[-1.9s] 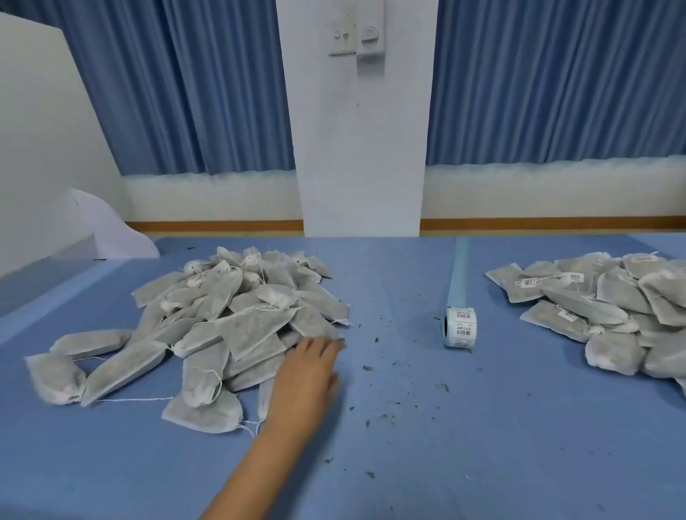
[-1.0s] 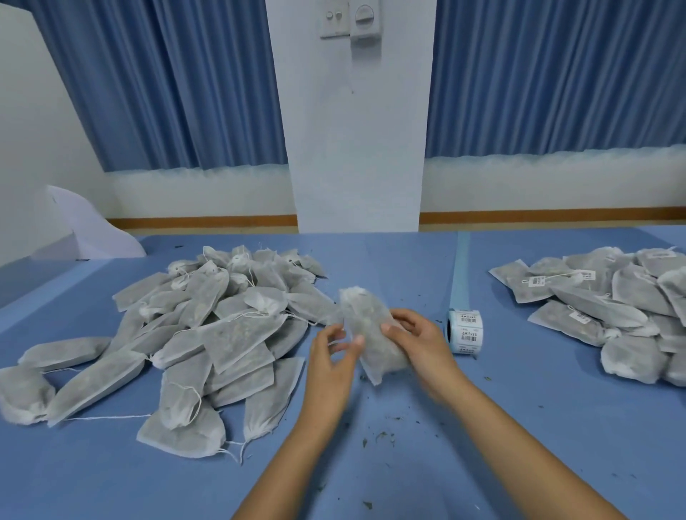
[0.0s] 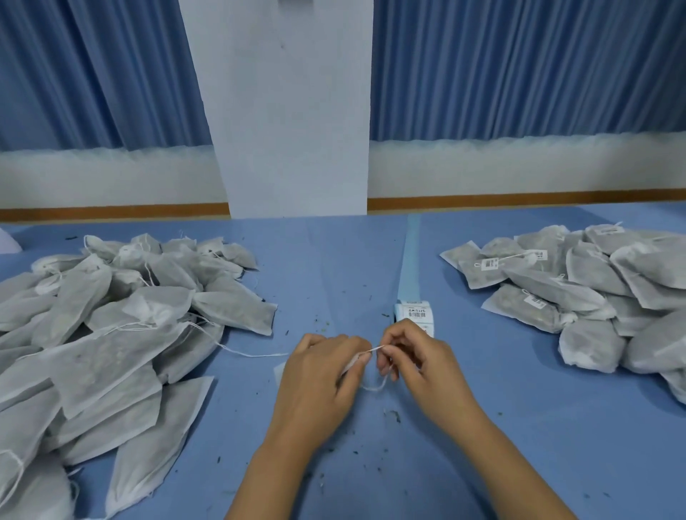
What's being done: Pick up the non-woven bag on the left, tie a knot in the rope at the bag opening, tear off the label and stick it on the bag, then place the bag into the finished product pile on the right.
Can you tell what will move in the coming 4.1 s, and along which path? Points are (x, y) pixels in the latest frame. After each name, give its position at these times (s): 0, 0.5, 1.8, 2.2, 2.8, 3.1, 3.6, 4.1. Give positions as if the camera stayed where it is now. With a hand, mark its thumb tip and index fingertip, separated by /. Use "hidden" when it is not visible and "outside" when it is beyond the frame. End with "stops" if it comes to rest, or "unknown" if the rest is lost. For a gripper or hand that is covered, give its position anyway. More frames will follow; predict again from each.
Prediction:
white non-woven drawstring bag: (316, 373) (305, 381) (327, 381) (335, 394) (333, 419) (329, 423) (340, 393) (320, 377)
left hand: (363, 347)/(371, 360) (350, 363)/(352, 376) (359, 354)/(364, 364) (358, 358)/(369, 365) (363, 375)/(389, 355) (351, 385)/(378, 353) (370, 403)/(366, 373) (302, 323)/(330, 325)
right hand: (386, 345)/(383, 353) (412, 338)/(405, 335) (361, 373)/(360, 383) (368, 360)/(373, 361) (394, 348)/(392, 357) (398, 345)/(394, 352) (432, 323)/(425, 329) (341, 380)/(339, 387)

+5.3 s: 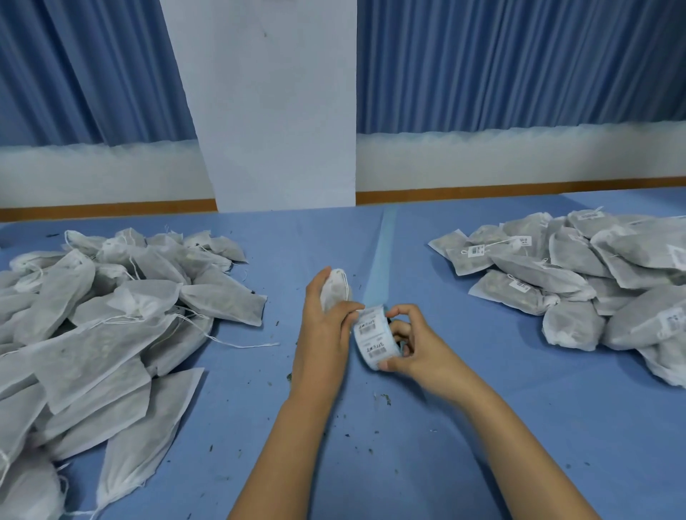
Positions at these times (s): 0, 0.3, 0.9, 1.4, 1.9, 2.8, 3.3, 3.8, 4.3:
white non-woven drawstring bag: (333, 300) (349, 312) (353, 320) (345, 320) (307, 321) (341, 304) (339, 301) (351, 308) (351, 314)
roll of barcode labels: (376, 338) (389, 350) (395, 360) (391, 359) (387, 340) (390, 349) stops
white barcode sticker: hidden hidden hidden (372, 329) (322, 291) (394, 316) (369, 313) (367, 320) (363, 319)
left hand: (360, 313)/(352, 275) (381, 335)/(383, 323) (395, 344)/(393, 333) (368, 323)/(376, 334) (310, 289)/(323, 293) (380, 312)/(373, 296) (363, 315)/(370, 279) (377, 322)/(379, 282) (362, 307)/(368, 275)
right hand: (379, 368)/(384, 323) (377, 341)/(392, 326) (390, 329)/(386, 324) (380, 333)/(385, 325) (385, 321)/(396, 323) (405, 313)/(399, 330) (373, 319)/(369, 328) (363, 324)/(365, 333) (372, 318)/(386, 307)

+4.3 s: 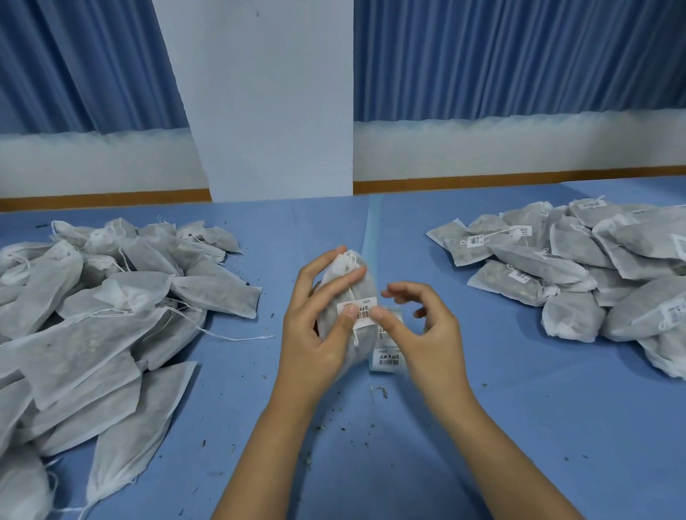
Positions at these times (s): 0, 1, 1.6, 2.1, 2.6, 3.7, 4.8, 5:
white non-woven drawstring bag: (347, 306) (459, 274) (565, 202) stops
white non-woven drawstring bag: (217, 295) (217, 295) (217, 295) (217, 295) (207, 295) (290, 291) (301, 333) (307, 350)
white barcode sticker: (358, 312) (510, 255) hidden hidden hidden hidden hidden hidden
left hand: (357, 299)/(363, 266) (511, 259)/(524, 240) (510, 282)/(527, 274) (245, 325)/(245, 281) (250, 288)/(257, 273) (257, 273)/(279, 264) (340, 320)/(343, 336) (330, 306)/(347, 309)
right hand: (368, 310)/(382, 299) (505, 290)/(489, 287) (489, 301)/(481, 289) (305, 325)/(294, 317) (313, 351)/(296, 342) (295, 340)/(302, 304) (387, 301)/(383, 299) (364, 317)/(360, 321)

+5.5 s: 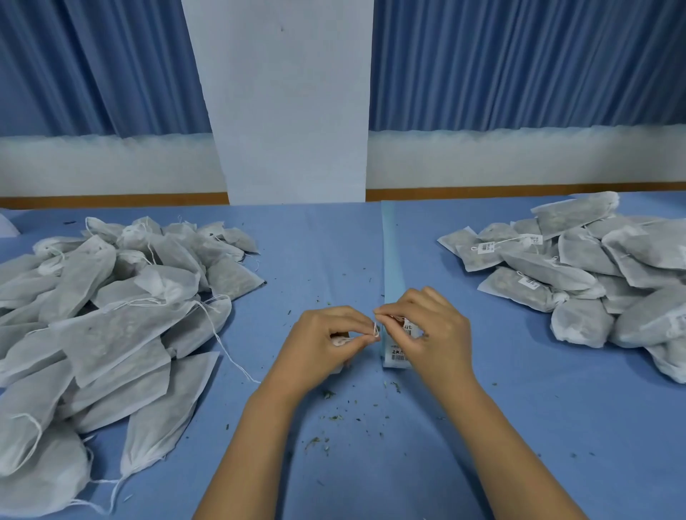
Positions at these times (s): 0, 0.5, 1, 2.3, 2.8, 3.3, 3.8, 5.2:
white non-woven drawstring bag: (337, 348) (333, 346) (338, 347) (307, 327) (303, 342) (335, 317) (306, 300) (344, 308)
roll of barcode labels: (399, 343) (399, 343) (399, 343) (399, 343) (399, 343) (399, 343) (400, 338) (380, 341)
left hand: (373, 336)/(378, 335) (358, 303)/(369, 310) (360, 310)/(370, 316) (304, 298)/(316, 292) (278, 303)/(296, 251) (308, 270)/(333, 265) (314, 297)/(327, 282) (365, 322)/(369, 316)
right hand: (382, 306)/(380, 314) (362, 315)/(365, 323) (368, 310)/(373, 315) (388, 293)/(386, 300) (334, 335)/(332, 343) (346, 333)/(347, 336) (408, 316)/(411, 343) (380, 336)/(373, 329)

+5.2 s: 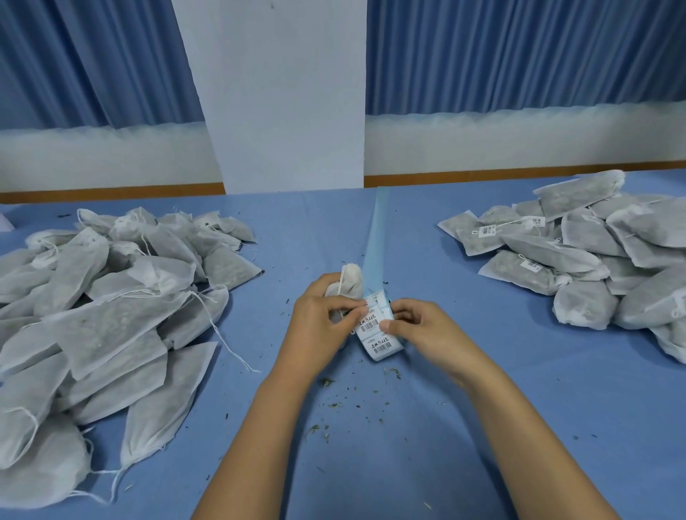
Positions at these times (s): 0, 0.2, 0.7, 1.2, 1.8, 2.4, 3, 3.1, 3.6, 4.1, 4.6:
white non-woven drawstring bag: (343, 295) (312, 287) (340, 294) (345, 289) (353, 300) (353, 302) (357, 305) (363, 307) (357, 303) (375, 295) (510, 305)
roll of barcode labels: (377, 327) (391, 318) (392, 299) stops
white barcode sticker: (373, 301) (330, 278) (363, 288) (392, 292) (361, 295) (362, 300) (365, 309) (368, 310) (362, 297) (380, 287) (529, 301)
left hand: (364, 308)/(367, 302) (317, 280)/(324, 276) (352, 283)/(354, 269) (360, 285)/(362, 264) (362, 299)/(366, 255) (363, 310)/(354, 243) (363, 297)/(369, 272) (363, 297)/(371, 273) (371, 293)/(337, 236) (370, 277)/(345, 261) (516, 285)/(484, 277)
right hand: (379, 323)/(372, 316) (395, 304)/(386, 313) (388, 277)/(385, 303) (407, 290)/(397, 303) (365, 297)/(367, 306) (365, 302)/(369, 311) (361, 302)/(378, 328) (367, 300)/(405, 333) (367, 302)/(368, 302) (393, 293)/(389, 294) (536, 325)/(529, 326)

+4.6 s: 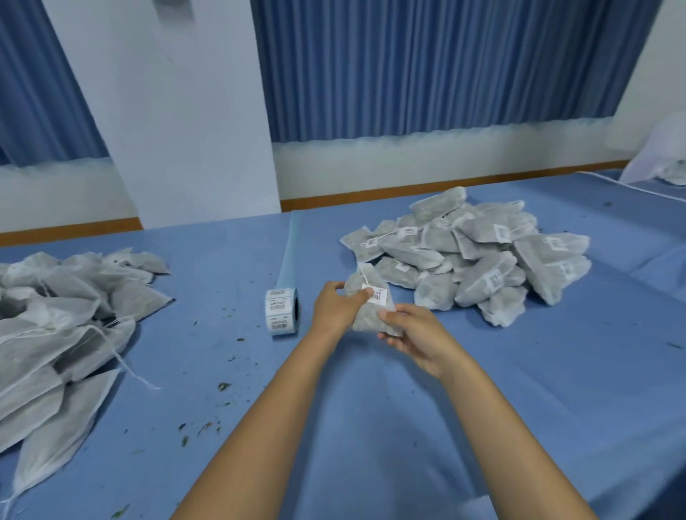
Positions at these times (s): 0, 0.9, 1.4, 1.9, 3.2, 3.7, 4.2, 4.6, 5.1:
white non-woven drawstring bag: (371, 300) (361, 290) stops
white non-woven drawstring bag: (99, 350) (99, 350) (99, 350) (164, 318) (161, 312) (208, 322) (203, 324) (205, 328) (238, 330)
left hand: (367, 284)/(349, 281) (230, 305)/(248, 300) (23, 364)/(12, 361) (71, 358)/(38, 350) (214, 286)/(216, 290) (270, 313)/(269, 320) (264, 307)/(272, 295) (280, 317)/(280, 318) (257, 300)/(259, 296)
right hand: (377, 312)/(374, 314) (225, 315)/(210, 316) (86, 395)/(98, 362) (197, 333)/(186, 332) (236, 283)/(227, 284) (303, 279)/(301, 283) (273, 313)/(269, 316) (288, 289)/(285, 295) (276, 311)/(273, 314)

